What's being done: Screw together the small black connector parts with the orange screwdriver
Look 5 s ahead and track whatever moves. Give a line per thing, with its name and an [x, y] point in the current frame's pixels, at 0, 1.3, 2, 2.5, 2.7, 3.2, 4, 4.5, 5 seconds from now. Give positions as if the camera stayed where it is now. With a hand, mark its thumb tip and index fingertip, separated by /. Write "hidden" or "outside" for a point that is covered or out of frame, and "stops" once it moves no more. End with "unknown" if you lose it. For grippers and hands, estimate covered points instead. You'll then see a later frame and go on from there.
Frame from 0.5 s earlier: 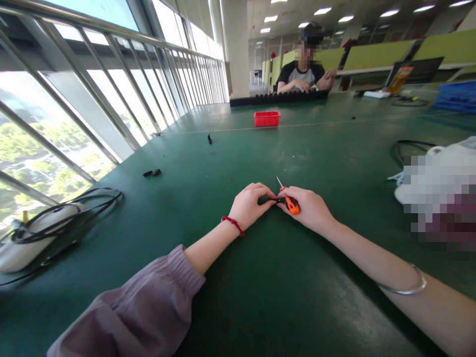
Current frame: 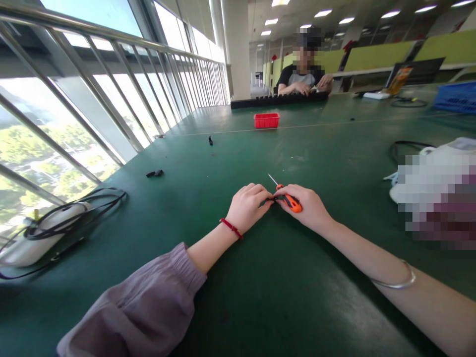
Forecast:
small black connector part: [273, 198] [211, 187] [152, 197] [153, 195] [152, 195] [153, 195] [151, 196] [153, 196] [165, 191]
left hand: [272, 202]/[272, 200] [213, 192]/[212, 192] [147, 192]/[141, 191] [152, 197]/[149, 196] [151, 197]/[148, 196] [152, 197]/[148, 196] [144, 191]/[145, 195] [152, 196]/[148, 197] [168, 195]/[166, 193]

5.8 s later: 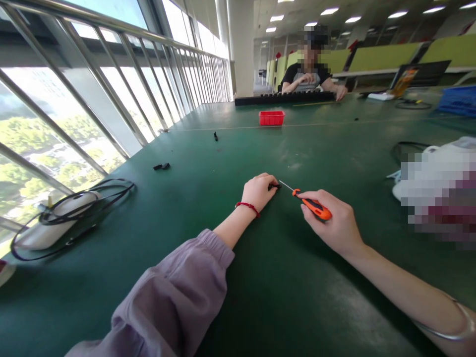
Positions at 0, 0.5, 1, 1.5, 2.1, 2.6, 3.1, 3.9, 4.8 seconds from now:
right hand: [304, 207]/[299, 199] [310, 207]/[304, 203] [311, 206]/[304, 202] [308, 206]/[315, 186] [308, 204]/[315, 186] [306, 207]/[323, 175] [304, 204]/[309, 192] [305, 204]/[312, 184] [307, 202]/[303, 198]

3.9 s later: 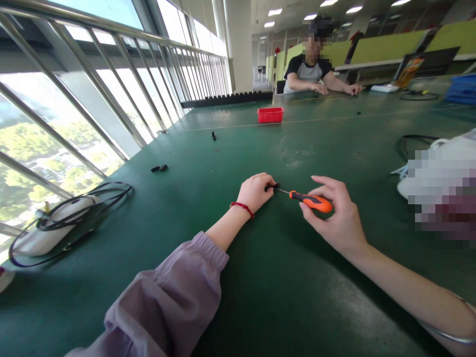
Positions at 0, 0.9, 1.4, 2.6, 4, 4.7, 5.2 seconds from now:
right hand: [303, 205]/[310, 183] [306, 202]/[302, 198] [305, 202]/[300, 199] [308, 203]/[303, 200] [301, 209]/[304, 195] [303, 207]/[307, 197] [301, 207]/[305, 194]

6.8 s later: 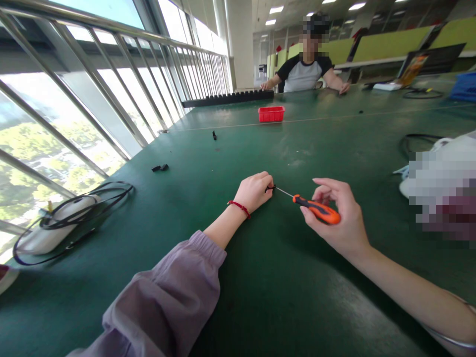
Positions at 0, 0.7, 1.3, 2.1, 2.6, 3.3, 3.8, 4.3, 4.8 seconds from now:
left hand: [268, 189]/[271, 191] [268, 189]/[271, 191] [268, 189]/[270, 191] [268, 190]/[270, 191] [269, 189]/[270, 191] [268, 189]/[271, 191] [269, 189]/[270, 191] [268, 187]/[262, 187] [267, 187]/[274, 178]
right hand: [303, 209]/[312, 185] [302, 209]/[315, 182] [303, 210]/[326, 174] [302, 208]/[305, 191] [304, 210]/[314, 182] [299, 211]/[302, 198] [303, 207]/[307, 188] [300, 210]/[295, 206] [299, 206]/[296, 203]

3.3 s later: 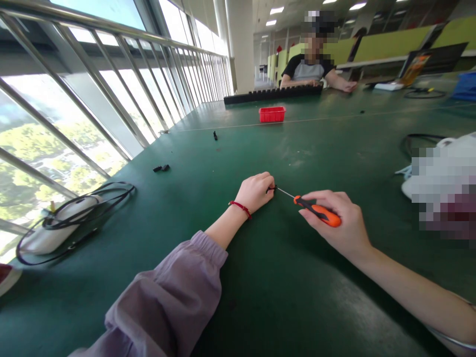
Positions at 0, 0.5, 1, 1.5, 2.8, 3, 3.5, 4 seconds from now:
left hand: [270, 190]/[272, 191] [270, 190]/[272, 191] [270, 187]/[263, 187] [268, 187]/[275, 179] [266, 193]/[267, 193] [266, 193]/[266, 193] [265, 194]/[270, 191] [267, 194]/[271, 192]
right hand: [301, 211]/[304, 198] [305, 208]/[309, 188] [301, 210]/[297, 206] [301, 206]/[298, 203] [309, 212]/[305, 206] stops

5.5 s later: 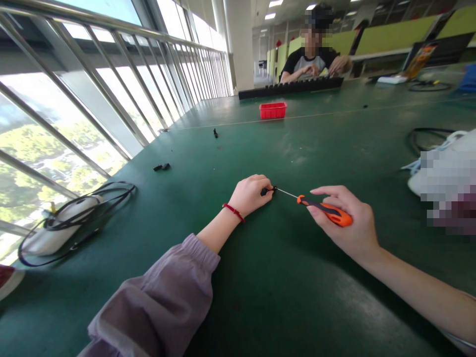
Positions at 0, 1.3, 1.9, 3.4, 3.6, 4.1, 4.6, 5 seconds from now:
right hand: [308, 210]/[312, 195] [306, 213]/[307, 197] [309, 212]/[314, 191] [310, 207]/[319, 183] [305, 211]/[309, 195] [309, 211]/[319, 184] [310, 210]/[314, 192] [310, 211]/[313, 193]

